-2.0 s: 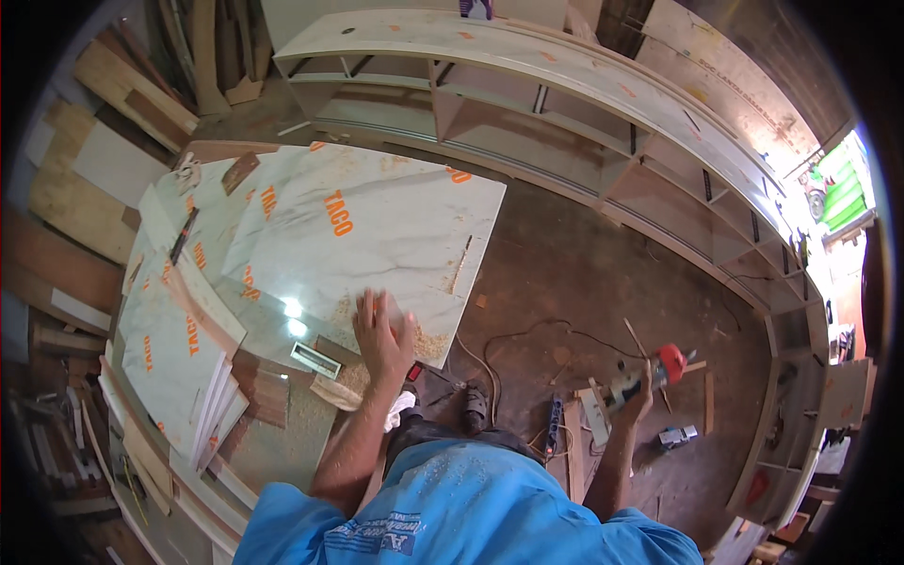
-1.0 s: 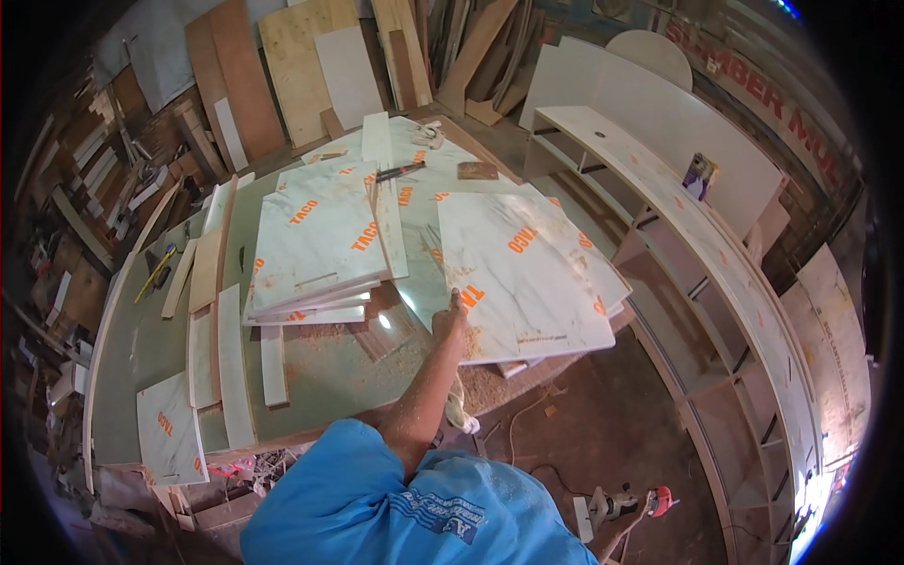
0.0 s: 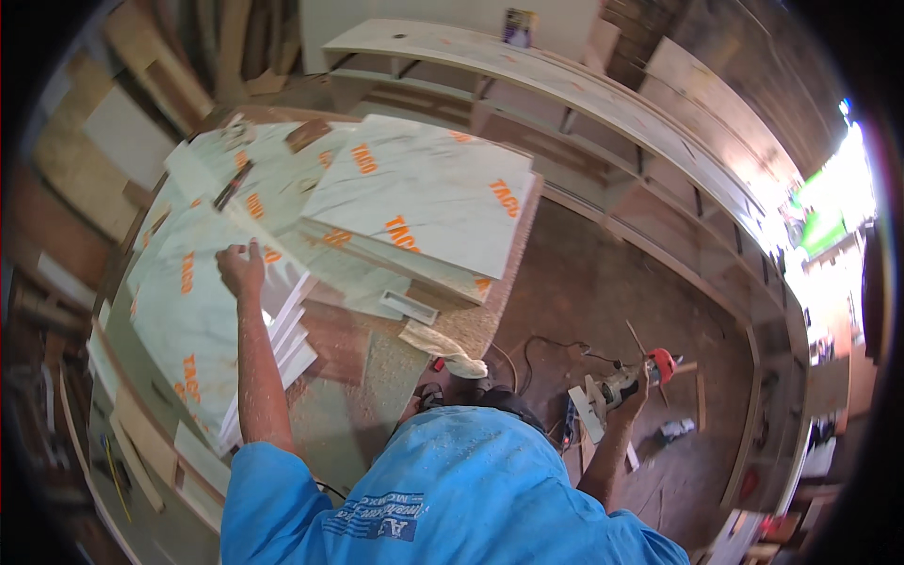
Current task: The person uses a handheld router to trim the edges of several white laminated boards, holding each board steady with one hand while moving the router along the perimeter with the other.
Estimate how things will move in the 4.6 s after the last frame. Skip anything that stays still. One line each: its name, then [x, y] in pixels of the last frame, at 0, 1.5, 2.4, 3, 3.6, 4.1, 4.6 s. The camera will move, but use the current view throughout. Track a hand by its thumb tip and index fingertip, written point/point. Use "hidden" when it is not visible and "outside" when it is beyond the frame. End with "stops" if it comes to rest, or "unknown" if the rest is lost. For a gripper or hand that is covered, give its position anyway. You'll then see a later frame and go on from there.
red and silver handheld trim router: [636, 379] [626, 203] [589, 201] [587, 200] [582, 201] [581, 195] [582, 181]
white marble-pattern laminated board: [205, 311] [241, 258] stops
white marble-pattern laminated board: [424, 195] [484, 201] [475, 208] stops
left hand: [254, 241]/[242, 250] [465, 144]/[446, 131] [491, 140]/[473, 130] stops
right hand: [643, 369]/[636, 362] [617, 196]/[621, 195] [579, 200]/[580, 198] [573, 204]/[576, 198] [565, 207]/[572, 199] [571, 196]/[573, 195] [572, 180]/[577, 178]

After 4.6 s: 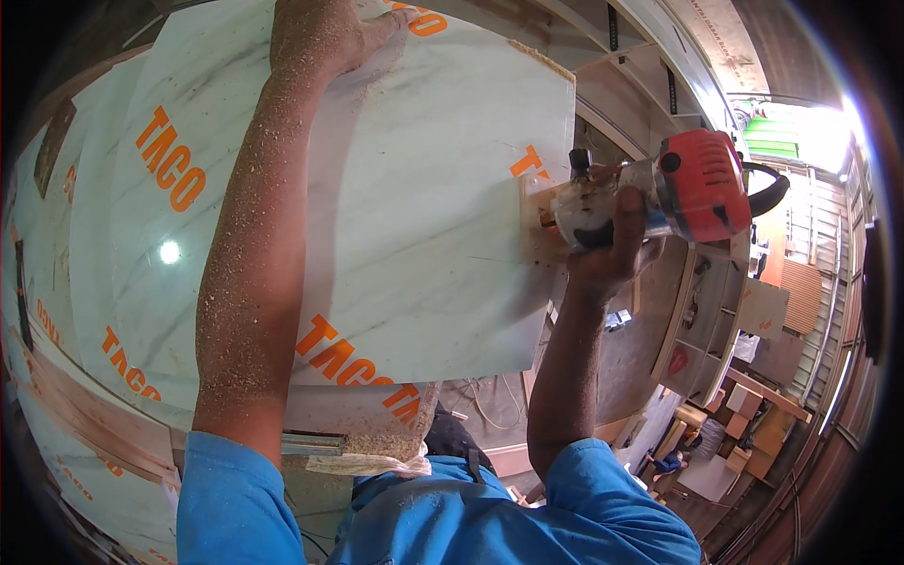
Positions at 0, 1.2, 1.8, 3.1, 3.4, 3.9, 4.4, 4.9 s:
red and silver handheld trim router: [643, 198] [643, 137] [646, 129] [639, 252] [638, 255] [633, 264] [640, 229] [645, 189]
right hand: [626, 192]/[623, 168] [632, 121]/[635, 111] [627, 118]/[637, 108] [623, 254]/[615, 221] [620, 259]/[609, 219] [600, 275]/[607, 226] [627, 232]/[624, 192] [634, 182]/[625, 157]

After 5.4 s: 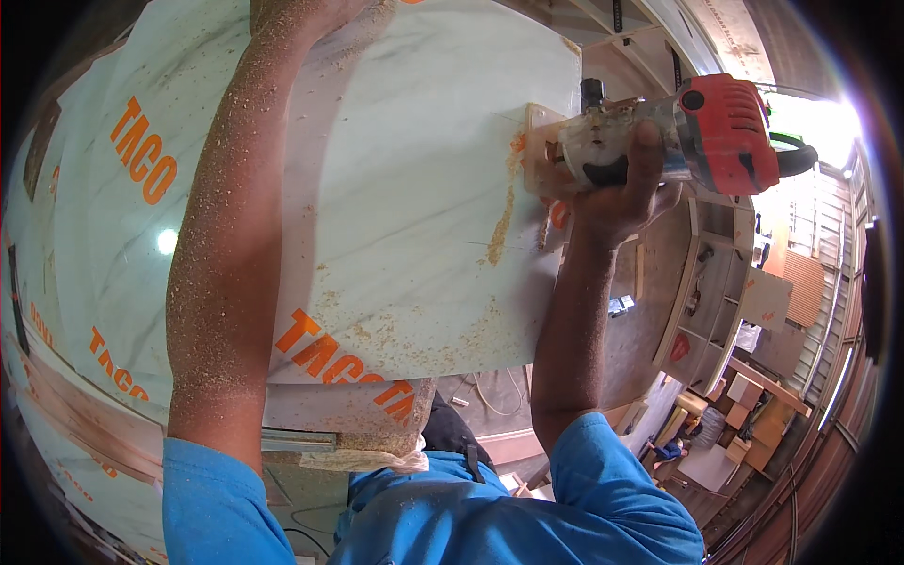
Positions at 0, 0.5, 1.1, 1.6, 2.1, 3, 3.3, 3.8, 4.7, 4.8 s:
red and silver handheld trim router: [660, 141] [662, 123] [667, 173] [655, 242] [649, 266] [649, 243] [654, 211] [659, 161] [661, 129] [660, 129]
right hand: [644, 128]/[641, 111] [640, 105]/[644, 93] [642, 160]/[646, 140] [644, 242]/[627, 195] [625, 276]/[619, 215] [634, 247]/[620, 191] [637, 204]/[626, 165] [642, 148]/[631, 126] [612, 114]/[625, 100] [609, 116]/[617, 100]

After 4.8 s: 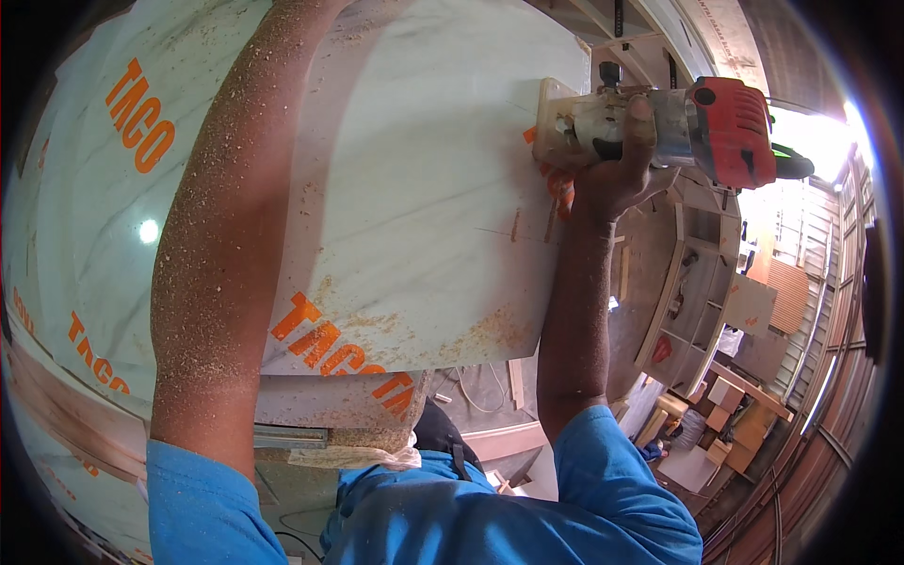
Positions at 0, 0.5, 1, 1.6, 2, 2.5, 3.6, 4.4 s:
red and silver handheld trim router: [667, 130] [668, 160] [661, 227] [648, 266] [651, 246] [664, 159] [661, 204] [649, 270]
right hand: [618, 113]/[626, 99] [639, 136]/[639, 124] [633, 216]/[625, 183] [616, 261]/[619, 211] [613, 236]/[625, 189] [623, 146]/[654, 134] [633, 184]/[628, 161] [624, 264]/[620, 214]

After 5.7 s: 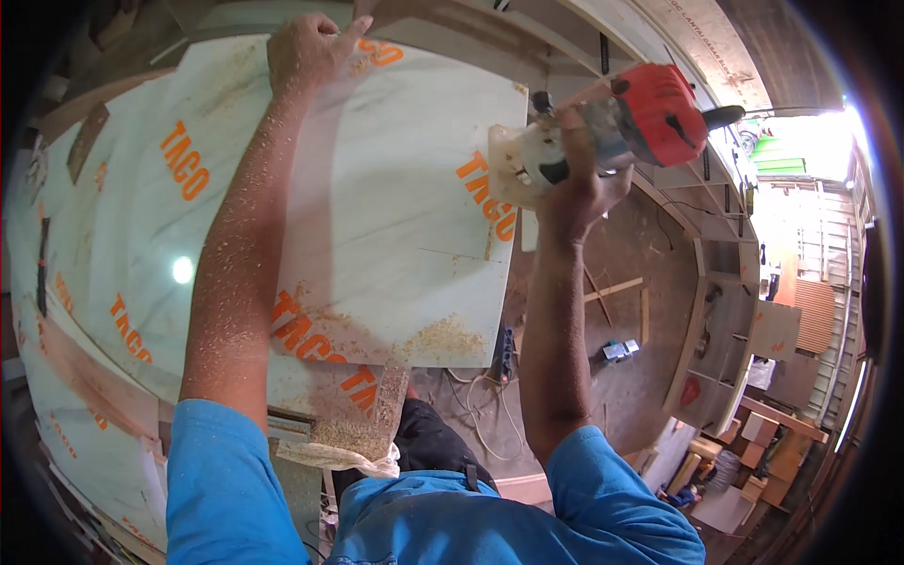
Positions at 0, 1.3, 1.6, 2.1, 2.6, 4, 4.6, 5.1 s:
red and silver handheld trim router: [605, 136] hidden [528, 402] [615, 383] [577, 396] [537, 479] [557, 427] [569, 430]
white marble-pattern laminated board: [379, 205] [329, 132] [277, 134] [210, 217] [75, 434] [82, 448] stops
white marble-pattern laminated board: [322, 381] [322, 381] [322, 381] [322, 381] [322, 381] [322, 381] [322, 381] [232, 254]
left hand: [369, 39]/[328, 45] [443, 265]/[451, 269] [323, 254]/[352, 239] [186, 428]/[214, 409] outside/[135, 556] unknown
right hand: [573, 120]/[593, 113] [584, 409]/[578, 404] [601, 380]/[593, 375] [601, 355]/[593, 351] [555, 368]/[547, 365] [536, 474]/[529, 470] [552, 426]/[548, 424] [564, 423]/[558, 422]

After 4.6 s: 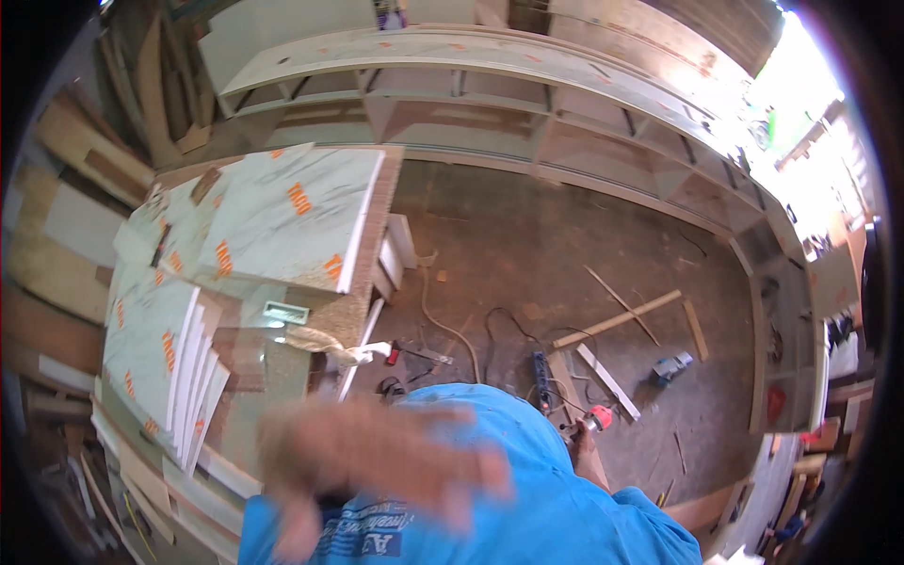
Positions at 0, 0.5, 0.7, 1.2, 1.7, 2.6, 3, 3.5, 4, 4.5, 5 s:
red and silver handheld trim router: [586, 425] [596, 421] [595, 428] [593, 425] [599, 347] [473, 189] [435, 191] [419, 193] [410, 191] [413, 196] [413, 198]
white marble-pattern laminated board: [294, 216] [301, 222] [301, 221] [330, 220] [336, 226] [364, 241] [365, 254] [367, 260] stops
left hand: [267, 560]/[471, 506] [326, 276]/[337, 293] [332, 269]/[344, 289] [385, 267]/[396, 280] [385, 290]/[386, 310] [327, 185]/[315, 187] [357, 156]/[343, 145] [361, 160]/[346, 158] stops
right hand: [578, 421]/[578, 425] [585, 410]/[583, 415] [588, 411]/[585, 416] [586, 410]/[583, 414] [602, 331]/[591, 330] [449, 191]/[467, 181] [416, 197]/[429, 187] [404, 203]/[419, 188] [394, 203]/[414, 186] [397, 206]/[416, 191] [397, 207]/[417, 194]

